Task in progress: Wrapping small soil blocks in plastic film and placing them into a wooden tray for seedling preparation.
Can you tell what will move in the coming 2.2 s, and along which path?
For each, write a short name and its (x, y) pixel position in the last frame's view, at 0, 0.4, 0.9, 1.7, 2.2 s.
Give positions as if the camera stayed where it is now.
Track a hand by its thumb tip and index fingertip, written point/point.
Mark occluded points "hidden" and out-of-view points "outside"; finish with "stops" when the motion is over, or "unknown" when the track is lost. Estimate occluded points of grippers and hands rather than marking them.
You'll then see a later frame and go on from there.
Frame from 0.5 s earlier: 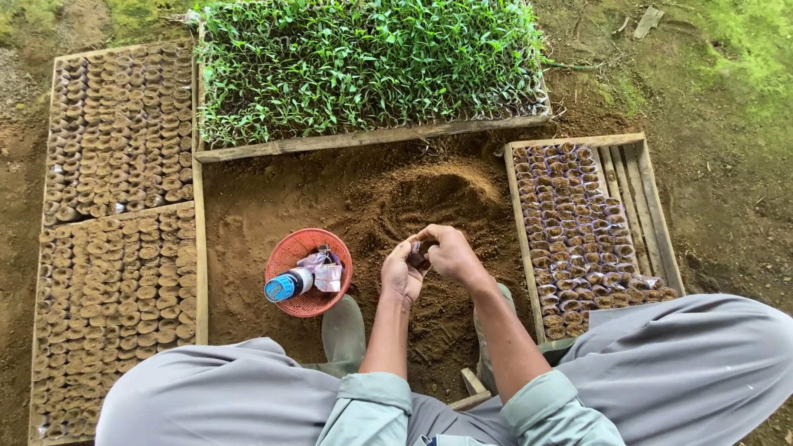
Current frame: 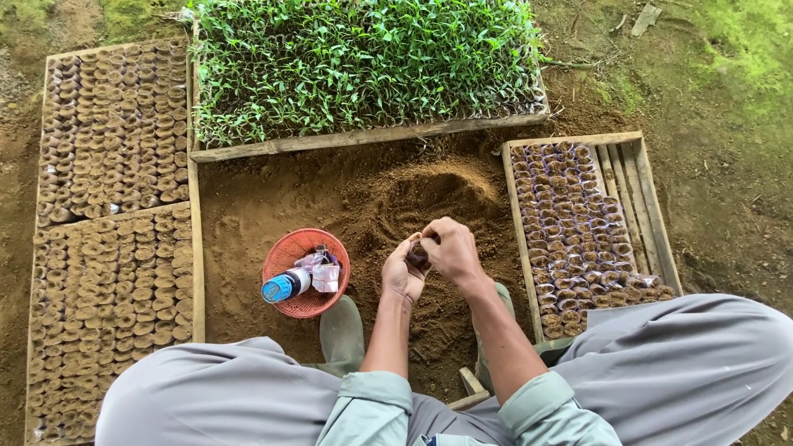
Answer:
right hand: (427, 242)/(421, 239) (418, 264)/(416, 255) (423, 249)/(426, 251) (426, 234)/(432, 221) (427, 241)/(433, 226)

